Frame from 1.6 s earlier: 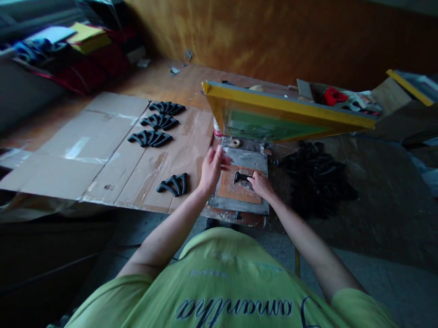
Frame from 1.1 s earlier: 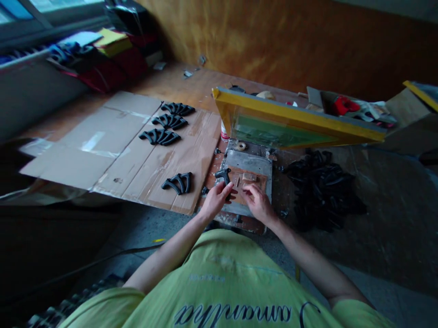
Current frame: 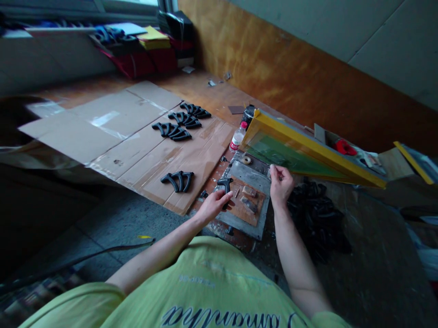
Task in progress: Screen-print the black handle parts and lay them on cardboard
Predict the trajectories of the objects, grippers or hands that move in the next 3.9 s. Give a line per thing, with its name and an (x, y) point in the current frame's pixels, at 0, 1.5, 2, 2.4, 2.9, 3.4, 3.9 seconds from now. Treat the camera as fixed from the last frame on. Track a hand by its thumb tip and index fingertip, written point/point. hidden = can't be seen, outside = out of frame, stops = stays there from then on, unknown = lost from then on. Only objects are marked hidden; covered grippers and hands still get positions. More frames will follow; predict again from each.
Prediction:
black handle part: (226, 187) (225, 185) (226, 185) (226, 185) (226, 184) (236, 179) (266, 183)
left hand: (234, 192)/(230, 200) (233, 192)/(230, 200) (233, 193)/(230, 201) (233, 192)/(230, 200) (234, 192)/(230, 200) (241, 194)/(237, 203) (251, 200)/(247, 206)
right hand: (273, 167)/(270, 169) (274, 156)/(270, 160) (274, 156)/(270, 160) (274, 156)/(270, 160) (274, 158)/(270, 162) (262, 179)/(260, 180) (267, 192)/(261, 190)

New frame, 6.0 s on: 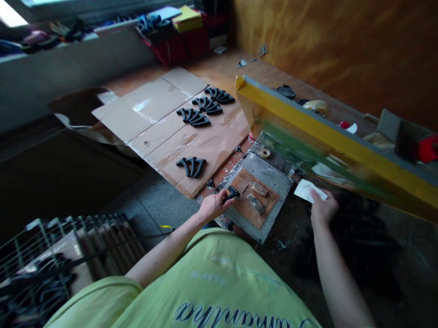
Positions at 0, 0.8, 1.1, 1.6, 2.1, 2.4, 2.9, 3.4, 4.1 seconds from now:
white tissue: (309, 191) (233, 194) (232, 193) (248, 182) (258, 185) (264, 183) (264, 187) (264, 185) (269, 197)
clear plastic bottle with red cap: (254, 124) (254, 124) (254, 124) (254, 124) (254, 124) (257, 123) (260, 120) (253, 138) (236, 181)
left hand: (234, 200)/(227, 199) (226, 204)/(225, 197) (226, 204)/(224, 200) (228, 203)/(225, 199) (237, 174)/(234, 174) (256, 136)/(250, 126) (261, 132)/(256, 125) unknown
right hand: (311, 187)/(313, 188) (228, 194)/(233, 194) (228, 192)/(233, 193) (244, 179)/(249, 180) (262, 183)/(265, 181) (270, 181)/(270, 182) (268, 187)/(271, 187) (273, 182)/(272, 181) (276, 195)/(276, 190)

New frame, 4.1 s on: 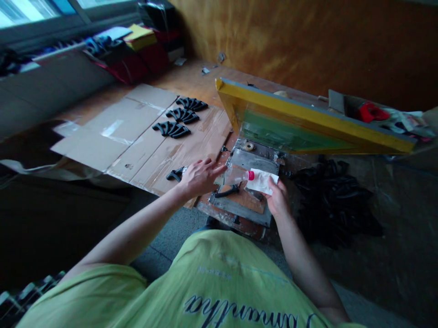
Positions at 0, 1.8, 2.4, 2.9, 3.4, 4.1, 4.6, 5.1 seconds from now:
white tissue: (263, 181) (263, 177) (268, 184) (251, 182) (236, 184) (232, 178) (233, 179) (246, 177)
clear plastic bottle with red cap: (231, 175) (211, 127) (223, 127) (233, 127) stops
left hand: (217, 184)/(226, 169) (213, 140)/(210, 130) unknown
right hand: (268, 177)/(267, 174) (264, 175)/(266, 172) (268, 180)/(270, 182) (248, 180)/(251, 181) (233, 187)/(235, 188) (232, 179)/(234, 181) (233, 182)/(235, 184) (240, 177)/(245, 179)

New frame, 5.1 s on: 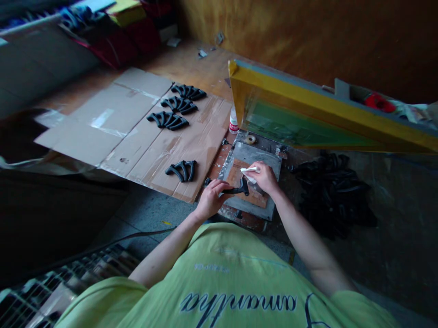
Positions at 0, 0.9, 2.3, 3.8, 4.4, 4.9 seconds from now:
yellow-edged screen printing frame: (313, 113) (313, 113) (313, 113) (259, 179) (251, 176) (251, 176)
black handle part: (237, 190) (238, 175) (174, 170) stops
ink-covered squeegee: (280, 123) (280, 123) (280, 123) (280, 123) (254, 169) (255, 167)
left hand: (233, 194)/(233, 189) (240, 180)/(238, 179) (234, 165)/(232, 164) (224, 156)/(229, 160) (224, 176)/(222, 167) (224, 176)/(222, 166)
right hand: (244, 172)/(248, 174) (300, 149)/(302, 149) (304, 182)/(303, 184) (285, 170)/(281, 168) (258, 183)/(253, 185) (251, 183)/(249, 180)

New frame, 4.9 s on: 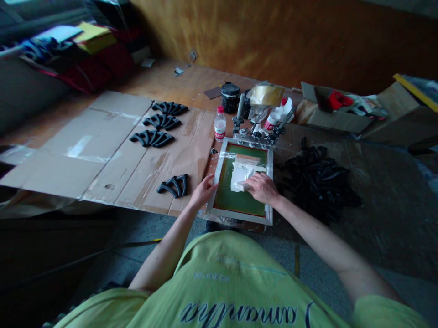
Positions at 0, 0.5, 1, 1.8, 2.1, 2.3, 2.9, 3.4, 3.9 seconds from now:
yellow-edged screen printing frame: (243, 180) (265, 155) (280, 121) (280, 121) (280, 121) (280, 121) (277, 119) (285, 119) (285, 119)
black handle part: hidden (248, 184) (240, 179) (159, 193) stops
black handle part: hidden hidden hidden (288, 180) (245, 183) (241, 183) (279, 192) (376, 174) hidden
ink-covered squeegee: (245, 171) (257, 130) stops
left hand: (218, 184)/(214, 175) (208, 131)/(221, 137) (242, 184)/(241, 191) (173, 186)/(171, 195) (188, 162)/(188, 172) (203, 121)/(213, 127) (212, 111)/(221, 122) (217, 109)/(218, 123) (214, 107)/(218, 123)

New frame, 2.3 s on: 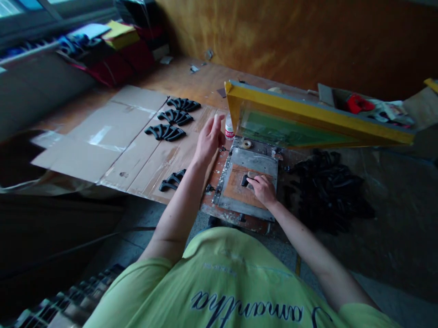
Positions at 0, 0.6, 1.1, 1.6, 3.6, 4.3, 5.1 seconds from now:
yellow-edged screen printing frame: (298, 119) (293, 117) (300, 118) (300, 118) (259, 180) (249, 179) (259, 179)
black handle part: (248, 182) (286, 194) (395, 185) hidden hidden hidden hidden
ink-covered squeegee: (270, 128) (270, 128) (270, 128) (270, 128) (270, 128) (252, 172) (261, 148)
left hand: (217, 117)/(225, 124) (227, 107)/(234, 119) (232, 105)/(231, 120) (229, 103)/(231, 119) (225, 157)/(228, 161) (224, 177)/(223, 172) (223, 156)/(228, 158)
right hand: (252, 184)/(246, 180) (286, 195)/(287, 186) (399, 198)/(416, 189) (340, 190)/(339, 184) unknown

